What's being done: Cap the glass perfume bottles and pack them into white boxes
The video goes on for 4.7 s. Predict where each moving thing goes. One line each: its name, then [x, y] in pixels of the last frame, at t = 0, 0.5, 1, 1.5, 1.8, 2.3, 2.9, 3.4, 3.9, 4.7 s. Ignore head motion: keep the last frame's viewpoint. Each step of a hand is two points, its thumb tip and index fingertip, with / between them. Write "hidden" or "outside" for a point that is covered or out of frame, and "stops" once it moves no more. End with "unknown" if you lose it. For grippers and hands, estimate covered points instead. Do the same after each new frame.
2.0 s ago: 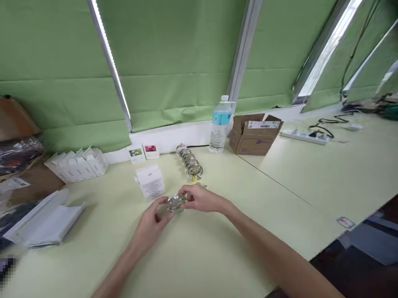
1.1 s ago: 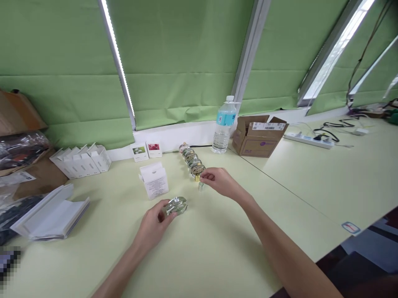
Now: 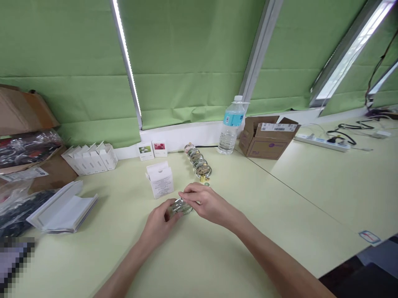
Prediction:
right hand: [187, 200]/[179, 202] [182, 199]/[188, 202] [183, 200]/[186, 201] [181, 201]/[184, 199] [181, 200]/[182, 195] [184, 196]/[188, 203] stops

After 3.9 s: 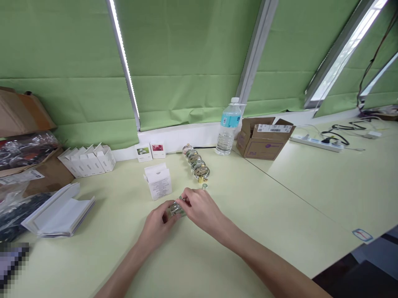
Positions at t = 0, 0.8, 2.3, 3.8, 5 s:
round glass perfume bottle: [177, 209] [177, 209] [180, 207] [178, 209] [180, 199]
clear perfume cap: [205, 186] [205, 186] [203, 186] [179, 197] [186, 188]
left hand: [177, 215]/[179, 207] [177, 215]/[179, 208] [177, 215]/[178, 207] [177, 216]/[179, 206] [154, 183]/[158, 180]
right hand: [181, 198]/[185, 206] [180, 199]/[184, 205] [197, 187]/[199, 190] [179, 198]/[182, 208] [185, 200]/[193, 202]

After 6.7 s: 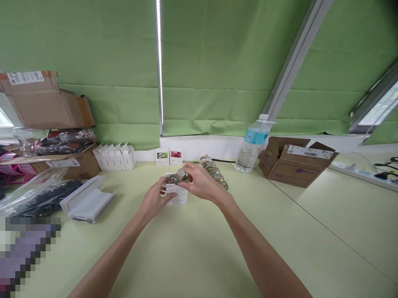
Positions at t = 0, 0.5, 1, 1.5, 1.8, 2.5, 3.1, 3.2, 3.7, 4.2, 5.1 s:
left hand: [175, 193]/[173, 182] [175, 195]/[174, 177] [175, 196]/[175, 177] [175, 197]/[176, 178] [176, 197]/[176, 176] [171, 185]/[177, 185] [172, 183]/[174, 180] [175, 186]/[177, 179] [174, 186]/[178, 181] [173, 192]/[178, 184] [171, 189]/[172, 182]
right hand: [181, 183]/[183, 181] [180, 187]/[182, 189] [174, 182]/[181, 191] [179, 186]/[186, 194] [178, 183]/[189, 192] [188, 179]/[187, 185] [186, 186]/[181, 185] [186, 183]/[181, 184] [185, 185]/[180, 182] [185, 191]/[184, 185] [171, 204]/[174, 193]

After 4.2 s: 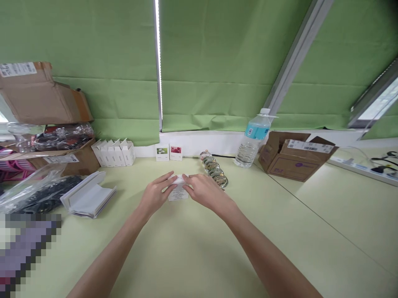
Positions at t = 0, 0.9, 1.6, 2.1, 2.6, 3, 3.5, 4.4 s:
white perfume box with green picture: [178, 190] [176, 184] [173, 182] [163, 163] [163, 156] stops
left hand: [174, 187]/[179, 179] [172, 184]/[172, 177] [168, 187]/[167, 180] [163, 184]/[164, 186] [162, 184]/[165, 186] [162, 184]/[164, 186] [152, 178]/[152, 175] [127, 156]/[126, 150]
right hand: [186, 186]/[184, 180] [172, 199]/[175, 188] [178, 190]/[178, 184] [169, 170]/[170, 166] [167, 163]/[169, 163] [170, 176]/[171, 173] [174, 199]/[171, 201] [175, 199]/[173, 202]

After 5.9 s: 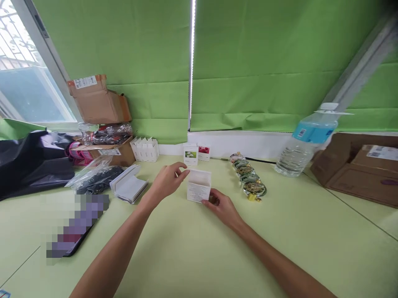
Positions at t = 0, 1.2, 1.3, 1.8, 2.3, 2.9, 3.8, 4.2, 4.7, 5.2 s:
white cardboard box insert: hidden [128, 172] [128, 171] [130, 171] [130, 163] [186, 187] [205, 205] [192, 198] [206, 200] [201, 201]
left hand: [189, 172]/[188, 170] [128, 176]/[126, 175] [128, 178]/[126, 175] [128, 181]/[125, 177] [126, 162]/[125, 162] [169, 165]/[169, 167] [198, 206]/[203, 202] [195, 208]/[188, 192] [203, 222]/[201, 197] [203, 216]/[188, 186]
right hand: [205, 202]/[204, 192] [206, 214]/[211, 222] [205, 214]/[212, 222] [206, 214]/[212, 221] [206, 214]/[212, 222] [207, 226]/[203, 216] [213, 223]/[203, 212] [210, 217]/[202, 195] [205, 218]/[198, 207] [209, 214]/[201, 203]

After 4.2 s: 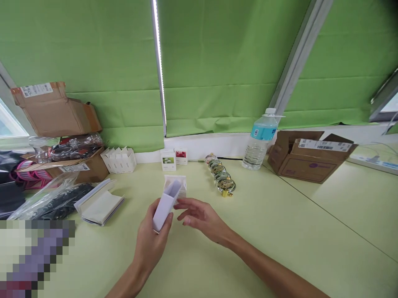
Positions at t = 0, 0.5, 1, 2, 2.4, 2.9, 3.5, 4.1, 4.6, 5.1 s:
white perfume box with printed text: [177, 184] [177, 184] [177, 184] [177, 184] [175, 196] [173, 196] [174, 198] [177, 195] [179, 194] [180, 193]
white cardboard box insert: [167, 205] [180, 204] [175, 206] [197, 168] [177, 168] [180, 172] [177, 176] [177, 176] [179, 179] [180, 180]
left hand: [170, 215]/[164, 200] [179, 228]/[174, 203] [178, 222]/[162, 194] [166, 191]/[168, 184] [175, 192]/[176, 181] [172, 193]/[165, 187] [171, 191]/[166, 187] [169, 178]/[168, 169] [172, 186]/[175, 185] [175, 186]/[178, 184]
right hand: [184, 222]/[177, 200] [178, 224]/[173, 213] [182, 219]/[176, 209] [202, 177]/[200, 168] [181, 177]/[179, 169] [187, 179]/[185, 170] [184, 181]/[182, 172] [186, 175]/[181, 169] [189, 183]/[185, 184] [191, 181]/[186, 177]

